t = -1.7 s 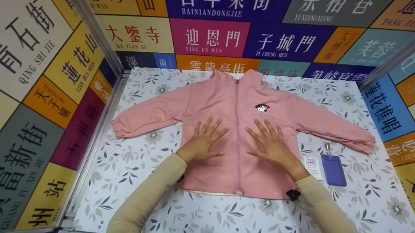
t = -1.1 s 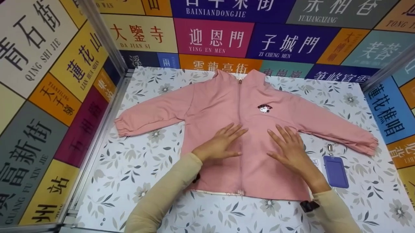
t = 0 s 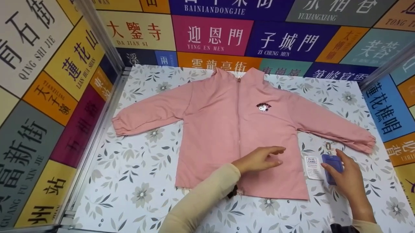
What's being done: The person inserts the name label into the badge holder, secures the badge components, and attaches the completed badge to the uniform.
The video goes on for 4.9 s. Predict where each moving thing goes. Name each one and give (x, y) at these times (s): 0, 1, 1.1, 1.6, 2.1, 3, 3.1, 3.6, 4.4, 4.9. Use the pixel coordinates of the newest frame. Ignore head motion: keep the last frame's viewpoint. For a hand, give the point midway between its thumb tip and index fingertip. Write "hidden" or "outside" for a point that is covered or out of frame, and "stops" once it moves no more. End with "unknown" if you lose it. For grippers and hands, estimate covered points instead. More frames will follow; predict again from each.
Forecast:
blue badge holder frame with clear window: (333, 168) (333, 169) (334, 169) (334, 169) (335, 169) (335, 170) (335, 170) (336, 168) (298, 149) (264, 143)
metal badge clip with clear strap: (328, 147) (329, 147) (328, 147) (329, 147) (328, 147) (328, 147) (328, 147) (330, 146) (292, 125) (258, 119)
left hand: (288, 153) (312, 163) (313, 164) (311, 164) (309, 164) (310, 163) (310, 162) (309, 160) (279, 139) (256, 130)
right hand: (334, 153) (342, 174) (342, 175) (342, 175) (344, 176) (352, 176) (352, 176) (352, 175) (312, 154) (277, 146)

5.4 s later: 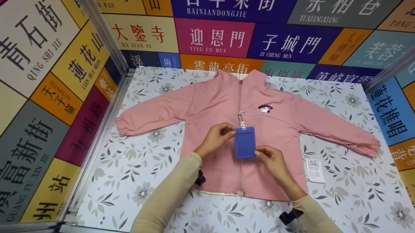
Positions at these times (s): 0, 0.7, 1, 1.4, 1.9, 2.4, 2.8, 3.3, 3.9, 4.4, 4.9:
blue badge holder frame with clear window: (245, 143) (234, 142) (233, 141) (232, 140) (232, 139) (232, 139) (233, 139) (230, 137) (227, 135) (226, 132) (225, 129)
metal badge clip with clear strap: (241, 119) (231, 118) (230, 117) (230, 117) (231, 117) (232, 118) (234, 117) (234, 119) (236, 120) stops
left hand: (240, 129) (229, 127) (230, 128) (229, 127) (231, 128) (233, 127) (234, 128) (232, 126) stops
right hand: (259, 147) (247, 146) (246, 146) (247, 142) (244, 117) (236, 114) (237, 114) (238, 115) (241, 118) stops

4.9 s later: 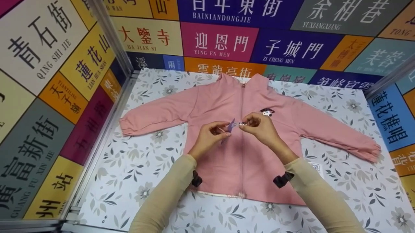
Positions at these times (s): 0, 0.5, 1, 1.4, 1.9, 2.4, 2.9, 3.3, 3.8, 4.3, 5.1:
blue badge holder frame with clear window: (228, 131) (229, 134) (231, 138) (232, 139) (233, 138) (234, 138) (235, 137) (234, 136) (233, 136) stops
left hand: (234, 125) (235, 124) (240, 124) (241, 124) (242, 122) (242, 121) (241, 118) (238, 120) (236, 122) (237, 124) (238, 137)

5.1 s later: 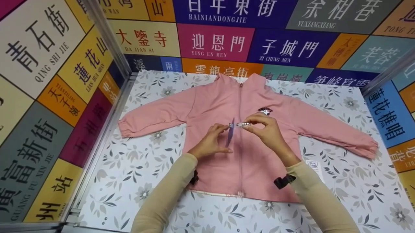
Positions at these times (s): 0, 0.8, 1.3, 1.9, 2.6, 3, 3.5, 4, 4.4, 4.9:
metal badge clip with clear strap: (244, 124) (250, 124) (256, 129) (257, 131) (259, 133) (265, 131) (266, 130) (267, 132) stops
left hand: (236, 136) (229, 136) (223, 131) (223, 130) (222, 129) (223, 132) (223, 133) stops
right hand: (247, 122) (254, 121) (259, 126) (260, 128) (262, 130) (269, 127) (270, 127) (272, 129) stops

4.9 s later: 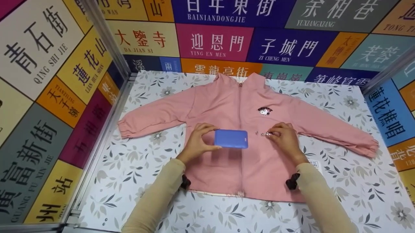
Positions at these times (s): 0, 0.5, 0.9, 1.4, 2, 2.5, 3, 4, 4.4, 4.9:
right hand: (271, 130) (271, 130) (271, 128) (259, 124) (250, 130) (247, 139) stops

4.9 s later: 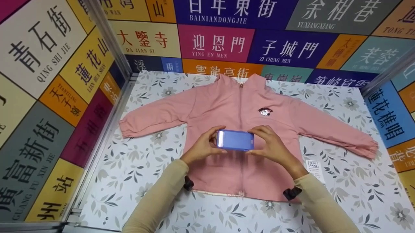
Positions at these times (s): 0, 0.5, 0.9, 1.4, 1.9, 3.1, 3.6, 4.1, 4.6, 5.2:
blue badge holder frame with clear window: (233, 140) (231, 140) (233, 140) (232, 140) (231, 141) (225, 140) stops
blue badge holder back cover: (239, 140) (239, 141) (240, 141) (241, 141) (241, 142) (249, 141) (253, 141) (261, 142) (264, 146) (264, 149)
left hand: (229, 137) (228, 137) (229, 137) (229, 137) (228, 138) (222, 136) (218, 135) stops
right hand: (251, 140) (250, 140) (252, 140) (253, 140) (254, 141) (262, 140) (268, 140) (275, 141) (277, 145) (277, 146)

